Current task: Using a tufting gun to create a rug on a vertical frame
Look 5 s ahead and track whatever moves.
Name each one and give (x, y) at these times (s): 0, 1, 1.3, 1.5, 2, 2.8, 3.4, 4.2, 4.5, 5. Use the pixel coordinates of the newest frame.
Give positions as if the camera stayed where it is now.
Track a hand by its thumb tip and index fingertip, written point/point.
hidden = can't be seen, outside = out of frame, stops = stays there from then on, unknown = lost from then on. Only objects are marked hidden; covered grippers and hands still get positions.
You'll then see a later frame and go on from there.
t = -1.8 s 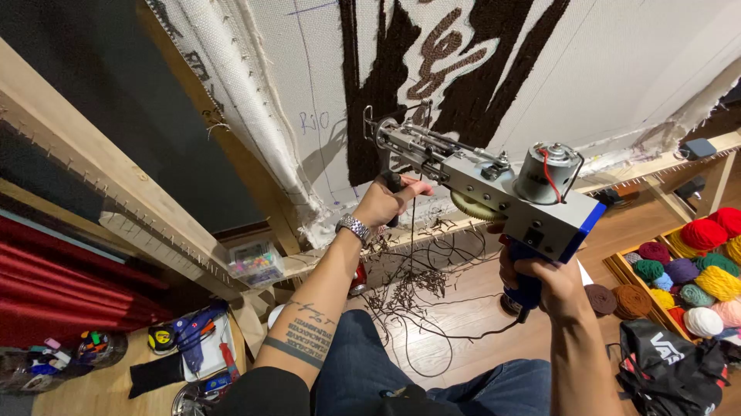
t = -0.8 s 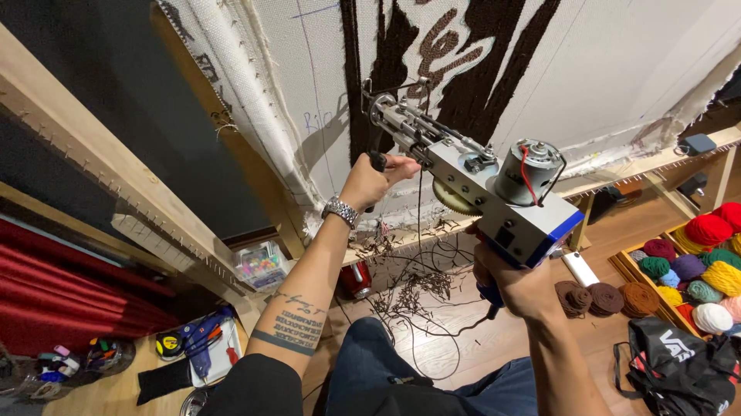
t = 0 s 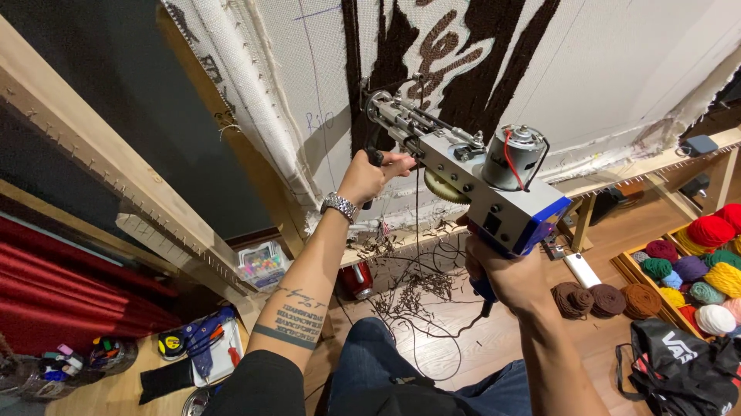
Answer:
silver and blue tufting gun: (471, 177) (452, 163) (456, 161) (455, 164) (439, 163) (439, 162) (437, 154) (442, 141) (443, 138) (446, 130)
left hand: (412, 161)/(409, 158) (363, 140)/(351, 154) (364, 137)/(351, 153) (363, 136)/(348, 153) (345, 132)/(334, 129) (343, 128)/(331, 120) (341, 116)/(329, 106) (341, 103)/(328, 93) (340, 102)/(329, 93) (338, 94)/(327, 83)
right hand: (463, 239)/(469, 246) (448, 222)/(454, 216) (446, 211)/(447, 212) (446, 223)/(443, 233) (423, 219)/(430, 228) (422, 211)/(428, 227) (420, 205)/(429, 224) (426, 191)/(431, 214) (424, 194)/(433, 214) (430, 190)/(437, 218)

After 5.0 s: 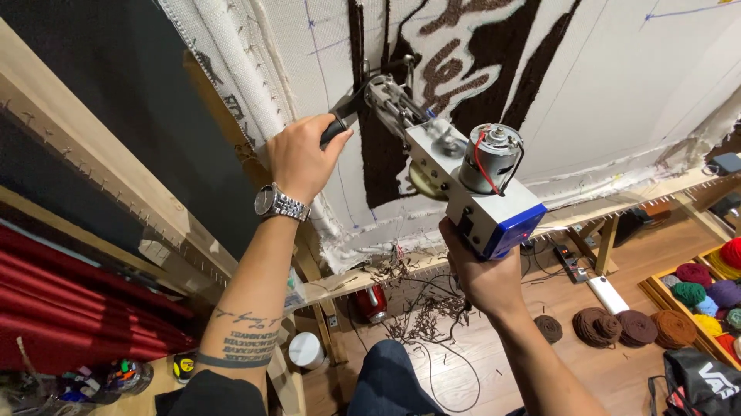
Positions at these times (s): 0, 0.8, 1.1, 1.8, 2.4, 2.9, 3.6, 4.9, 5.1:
silver and blue tufting gun: (456, 169) (459, 156) (458, 150) (461, 137) (463, 124) (468, 118) (518, 149) (488, 226) (486, 225)
left hand: (349, 134)/(338, 122) (342, 119)/(333, 108) (340, 112)/(329, 101) (339, 93)/(326, 82) (332, 76)/(324, 64) (332, 72)/(318, 58) (441, 133)/(435, 128) (437, 232)/(430, 233) (434, 225)/(426, 231)
right hand: (441, 230)/(449, 260) (439, 216)/(449, 250) (441, 215)/(448, 246) (442, 205)/(449, 236) (438, 196)/(446, 238) (438, 190)/(447, 242) (494, 238)/(492, 254) (480, 304)/(482, 295) (477, 296)/(476, 282)

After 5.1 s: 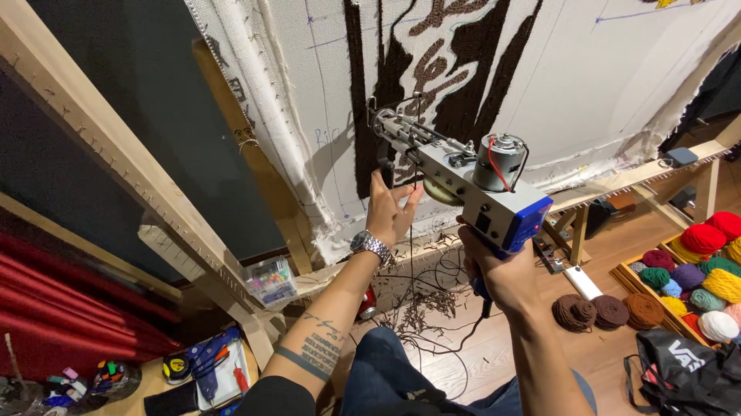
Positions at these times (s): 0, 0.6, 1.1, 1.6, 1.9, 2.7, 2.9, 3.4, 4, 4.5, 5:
silver and blue tufting gun: (468, 184) (457, 176) (421, 165) (432, 167) (432, 161) (436, 155) (434, 151) (439, 143) (441, 133) (444, 124) (444, 118)
left hand: (422, 193)/(415, 199) (414, 189)/(413, 188) (373, 165)/(363, 159) (347, 144)/(337, 139) (345, 139)/(335, 131) (344, 130)/(334, 119) (343, 127)/(333, 116) (343, 120)/(333, 109) (340, 110)/(332, 98) (339, 101)/(330, 88) (337, 86)/(328, 75)
right hand: (462, 236)/(461, 225) (449, 222)/(450, 220) (440, 214)/(448, 211) (419, 212)/(426, 226) (421, 208)/(429, 222) (421, 200)/(427, 217) (421, 197)/(430, 218) (424, 191)/(434, 212) (428, 184)/(437, 201) (432, 180)/(439, 195) (429, 176)/(437, 192)

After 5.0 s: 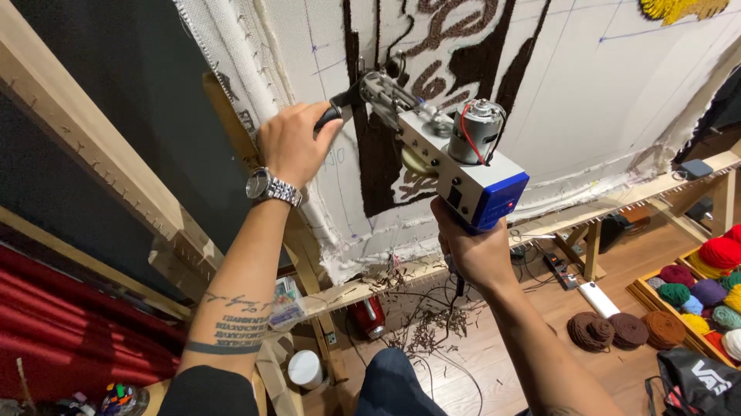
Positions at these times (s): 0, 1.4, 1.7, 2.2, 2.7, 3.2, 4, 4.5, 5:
silver and blue tufting gun: (448, 151) (455, 122) (457, 114) (466, 113) (496, 147) (514, 182) (555, 229) (545, 237) (536, 239)
left hand: (340, 120)/(331, 108) (331, 87)/(323, 74) (331, 79)/(323, 66) (339, 81)/(326, 68) (437, 151)/(428, 141) (453, 180)/(447, 163) (496, 230)/(485, 222) (382, 137)/(368, 142) (381, 153)/(384, 156)
right hand: (433, 211)/(442, 227) (441, 184)/(453, 204) (443, 178)/(453, 199) (448, 175)/(456, 206) (480, 216)/(483, 235) (504, 246)/(496, 234) (539, 286)/(554, 309) (532, 298)/(532, 298) (523, 303)/(526, 292)

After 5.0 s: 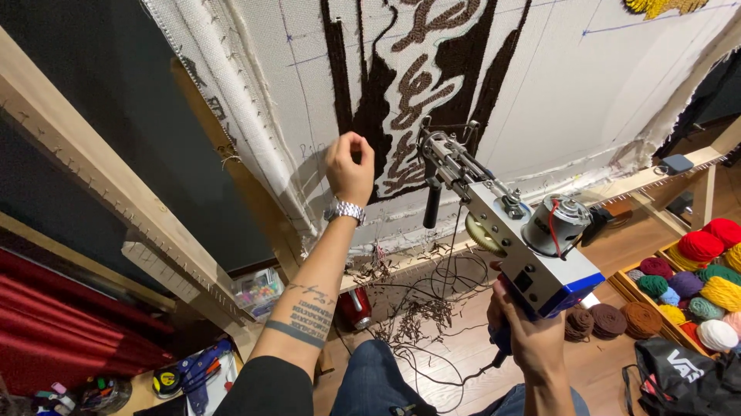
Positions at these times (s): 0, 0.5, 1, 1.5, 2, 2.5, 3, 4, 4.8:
silver and blue tufting gun: (509, 228) (507, 232) (501, 233) (471, 210) (451, 193) (446, 185) (408, 184) (419, 174) (428, 163)
left hand: (361, 141)/(364, 144) (351, 125)/(351, 127) (377, 173)/(379, 172) (421, 206)/(415, 197) (402, 181)/(408, 186) (398, 180)/(404, 183) (373, 172)/(369, 165) (336, 158)/(325, 159) (402, 170)/(402, 175)
right hand: (495, 291)/(499, 280) (492, 294)/(499, 291) (489, 293)/(493, 287) (463, 267)/(466, 275) (443, 241)/(448, 258) (436, 234)/(442, 249) (395, 222)/(406, 221) (407, 218)/(411, 246) (425, 213)/(428, 222)

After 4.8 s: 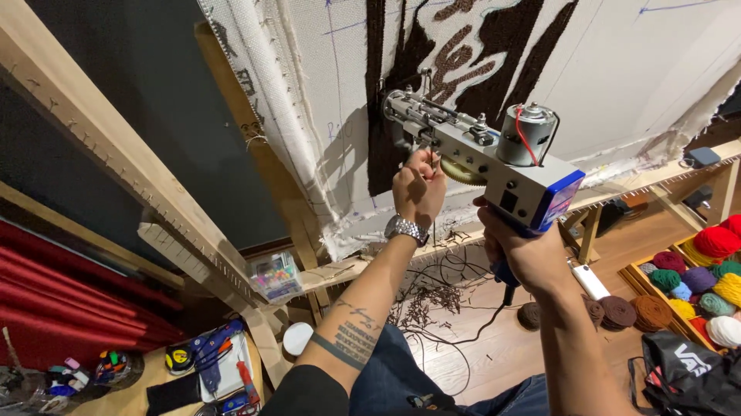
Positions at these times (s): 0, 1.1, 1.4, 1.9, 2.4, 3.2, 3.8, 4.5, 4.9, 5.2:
silver and blue tufting gun: (486, 156) (491, 153) (488, 153) (488, 156) (473, 169) (467, 163) (470, 159) (475, 149) (477, 142) (477, 139)
left hand: (438, 159)/(437, 164) (451, 168)/(447, 165) (449, 172)/(444, 170) (445, 170)/(436, 171) (386, 161)/(376, 173) (371, 138)/(347, 158) (366, 128)/(343, 149) (366, 119)/(341, 138) (362, 112)/(337, 133) (361, 108)/(334, 128)
right hand: (479, 212)/(482, 222) (485, 208)/(493, 222) (484, 209)/(481, 215) (483, 210)/(479, 212) (462, 217)/(461, 232) (452, 217)/(449, 213) (455, 211)/(461, 239) (458, 202)/(462, 235) (458, 199)/(462, 228) (460, 195)/(463, 226)

